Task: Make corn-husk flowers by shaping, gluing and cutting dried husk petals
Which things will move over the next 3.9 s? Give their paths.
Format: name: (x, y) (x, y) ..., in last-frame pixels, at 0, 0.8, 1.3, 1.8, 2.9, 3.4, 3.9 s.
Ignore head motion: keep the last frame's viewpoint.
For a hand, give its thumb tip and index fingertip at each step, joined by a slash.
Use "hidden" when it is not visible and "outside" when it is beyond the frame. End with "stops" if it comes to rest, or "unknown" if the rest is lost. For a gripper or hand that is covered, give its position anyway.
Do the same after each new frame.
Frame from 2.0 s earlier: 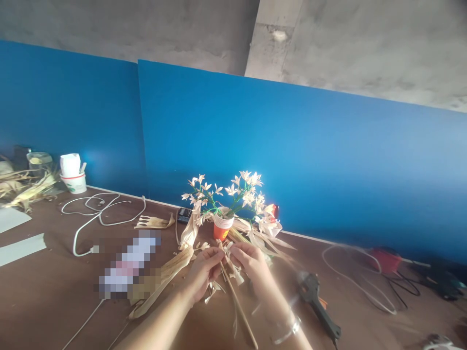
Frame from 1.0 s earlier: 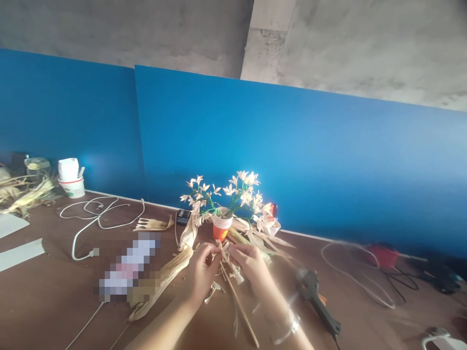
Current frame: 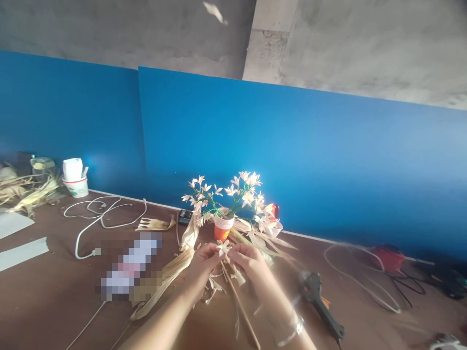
small corn-husk flower: (223, 249) (226, 256) (233, 277) (231, 271) (228, 255) (227, 251) (225, 251)
left hand: (227, 251)/(222, 254) (230, 261)/(224, 263) (239, 279)/(230, 280) (237, 268)/(229, 272) (229, 257)/(224, 260) (226, 253)/(220, 256) (224, 253)/(223, 256)
right hand: (227, 252)/(230, 261) (236, 248)/(231, 249) (233, 270)/(235, 271) (230, 254)/(234, 266) (229, 256)/(232, 262) (229, 254)/(232, 263) (226, 253)/(231, 261)

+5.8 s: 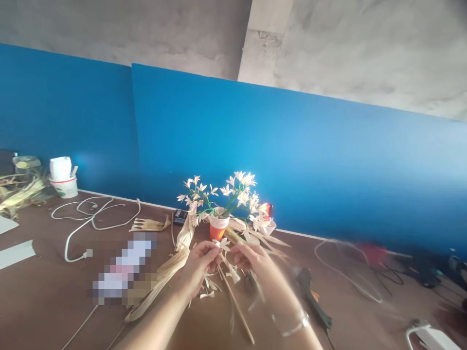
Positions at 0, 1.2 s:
small corn-husk flower: (223, 247) (229, 263)
left hand: (221, 248)/(217, 251) (229, 260)/(224, 262)

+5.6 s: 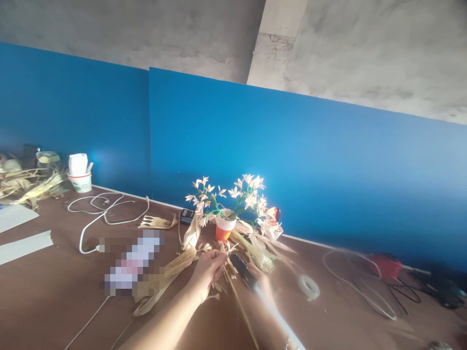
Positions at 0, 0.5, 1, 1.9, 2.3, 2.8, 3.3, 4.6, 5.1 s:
small corn-husk flower: (227, 250) (227, 250) (227, 250) (227, 250) (227, 250) (228, 250) (227, 250) (237, 266) (228, 246)
black hot glue gun: hidden (245, 271) (245, 271) (244, 271) (244, 271) (246, 271) (244, 272) (263, 262) (314, 282)
left hand: (230, 255)/(223, 264) (231, 254)/(223, 263) (230, 255)/(223, 263) (231, 254)/(223, 262) (231, 255)/(223, 262) (230, 255)/(222, 263) (231, 256)/(223, 263) (237, 269)/(233, 272) (227, 250)/(223, 255)

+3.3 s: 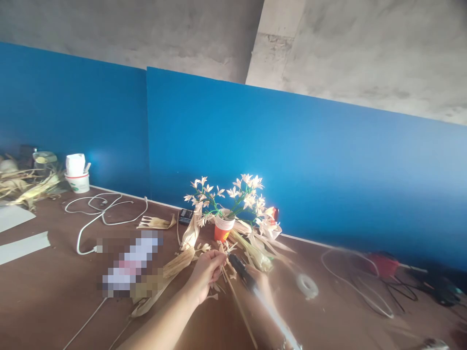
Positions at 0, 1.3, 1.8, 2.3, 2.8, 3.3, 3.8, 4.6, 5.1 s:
small corn-husk flower: (226, 250) (236, 265) (227, 246) (222, 239) (220, 239) (221, 240) (227, 251) (228, 255) (229, 256)
black hot glue gun: (243, 271) (261, 262) (312, 281) (316, 295) stops
left hand: (229, 256)/(222, 263) (235, 269)/(232, 272) (226, 250)/(222, 255) (223, 248)/(218, 249) (220, 245)/(218, 249) (222, 246)/(220, 250) (228, 252)/(223, 260) (231, 256)/(225, 263) (233, 255)/(227, 263)
right hand: (237, 279)/(239, 287) (248, 268)/(250, 287) (307, 292)/(303, 289) (265, 285)/(256, 284) (223, 291)/(214, 290) (222, 283)/(216, 286) (235, 254)/(230, 255) stops

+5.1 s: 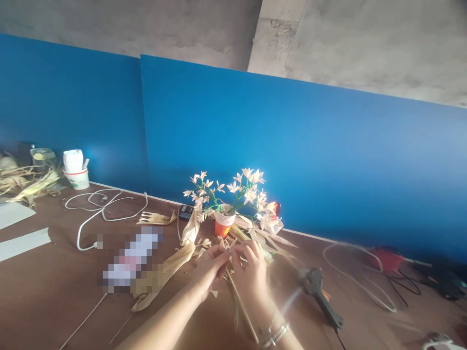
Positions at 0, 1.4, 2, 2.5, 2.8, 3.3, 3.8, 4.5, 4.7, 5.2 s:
small corn-husk flower: (230, 252) (232, 250) (230, 253) (230, 255) (243, 254) (237, 262) (237, 273) (238, 278) (239, 275) (235, 273)
left hand: (233, 250)/(227, 258) (229, 249)/(226, 255) (231, 254)/(226, 261) (233, 257)/(224, 256) (228, 247)/(224, 256) (238, 262)/(238, 265) (237, 274)/(233, 282) (241, 279)/(235, 283) (243, 279)/(234, 279) (242, 275)/(232, 277)
right hand: (237, 251)/(232, 252) (246, 243)/(239, 252) (233, 253)/(231, 252) (235, 255)/(232, 255) (247, 249)/(244, 250) (238, 258)/(235, 257) (237, 266)/(230, 265) (236, 267)/(241, 269) (235, 264)/(240, 266) (235, 263)/(239, 265)

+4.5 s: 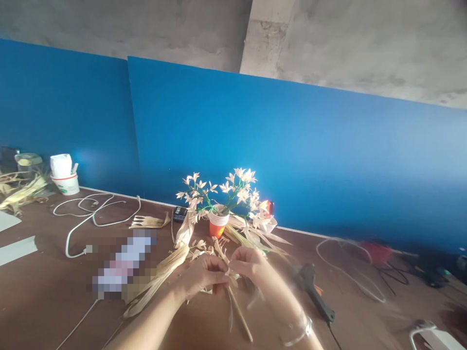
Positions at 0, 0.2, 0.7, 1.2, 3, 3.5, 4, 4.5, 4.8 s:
small corn-husk flower: (231, 277) (232, 275) (228, 273) (226, 264) (218, 244) stops
left hand: (233, 279)/(228, 282) (235, 278)/(228, 279) (235, 274)/(225, 277) (232, 267)/(224, 273) (220, 248)/(222, 253) (218, 249)/(221, 253) (219, 247)/(222, 249) (220, 247)/(220, 249) (220, 248)/(218, 250)
right hand: (229, 266)/(234, 269) (229, 264)/(233, 265) (228, 263)/(232, 265) (228, 253)/(228, 264) (250, 275)/(251, 282) (261, 281)/(253, 273) unknown

